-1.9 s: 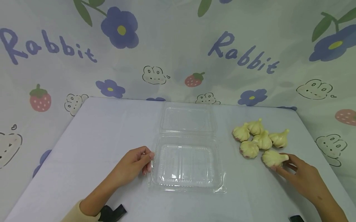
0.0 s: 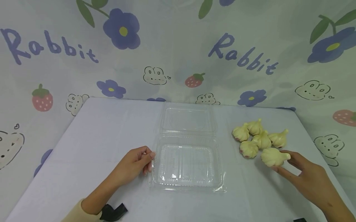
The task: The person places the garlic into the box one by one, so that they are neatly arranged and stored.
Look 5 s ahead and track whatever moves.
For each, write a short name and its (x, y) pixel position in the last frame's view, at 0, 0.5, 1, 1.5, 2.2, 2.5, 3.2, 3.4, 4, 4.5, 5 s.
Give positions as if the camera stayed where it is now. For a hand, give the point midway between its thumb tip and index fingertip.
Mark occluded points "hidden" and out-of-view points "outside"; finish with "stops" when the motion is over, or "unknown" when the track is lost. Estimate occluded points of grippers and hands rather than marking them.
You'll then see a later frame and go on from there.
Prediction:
pale garlic bulb: (273, 157) (265, 156) (252, 154) (242, 149) (210, 145) (197, 146) (177, 153) (175, 157) (177, 156) (173, 156) (171, 155)
right hand: (276, 162) (269, 161) (257, 158) (244, 152) (212, 146) (198, 147) (177, 155) (175, 157) (176, 157) (172, 157) (175, 155)

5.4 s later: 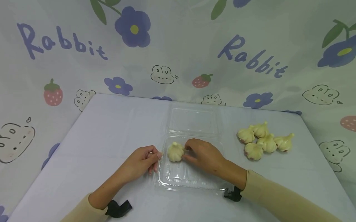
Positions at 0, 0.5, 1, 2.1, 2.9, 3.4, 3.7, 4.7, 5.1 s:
right hand: (181, 155) (181, 157) (180, 156) (180, 159) (179, 159) (180, 158) (181, 158) (189, 155) (198, 152)

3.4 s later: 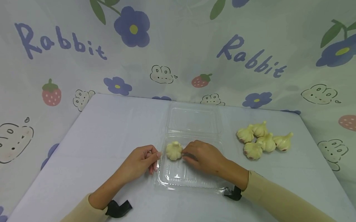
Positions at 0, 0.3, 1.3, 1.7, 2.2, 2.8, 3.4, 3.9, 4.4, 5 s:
right hand: (180, 158) (181, 158) (189, 155) (198, 152) (214, 150) (241, 148) (258, 149) (259, 150) (256, 149) (253, 152)

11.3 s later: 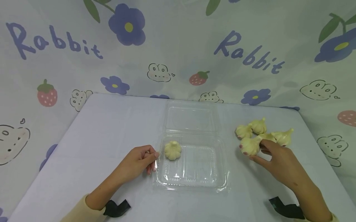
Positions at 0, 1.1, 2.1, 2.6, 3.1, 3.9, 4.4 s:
pale garlic bulb: (250, 146) (237, 145) (209, 146) (202, 148) (195, 150) (189, 153) (189, 153)
right hand: (253, 157) (240, 151) (211, 151) (203, 153) (195, 154) (190, 156) (189, 155)

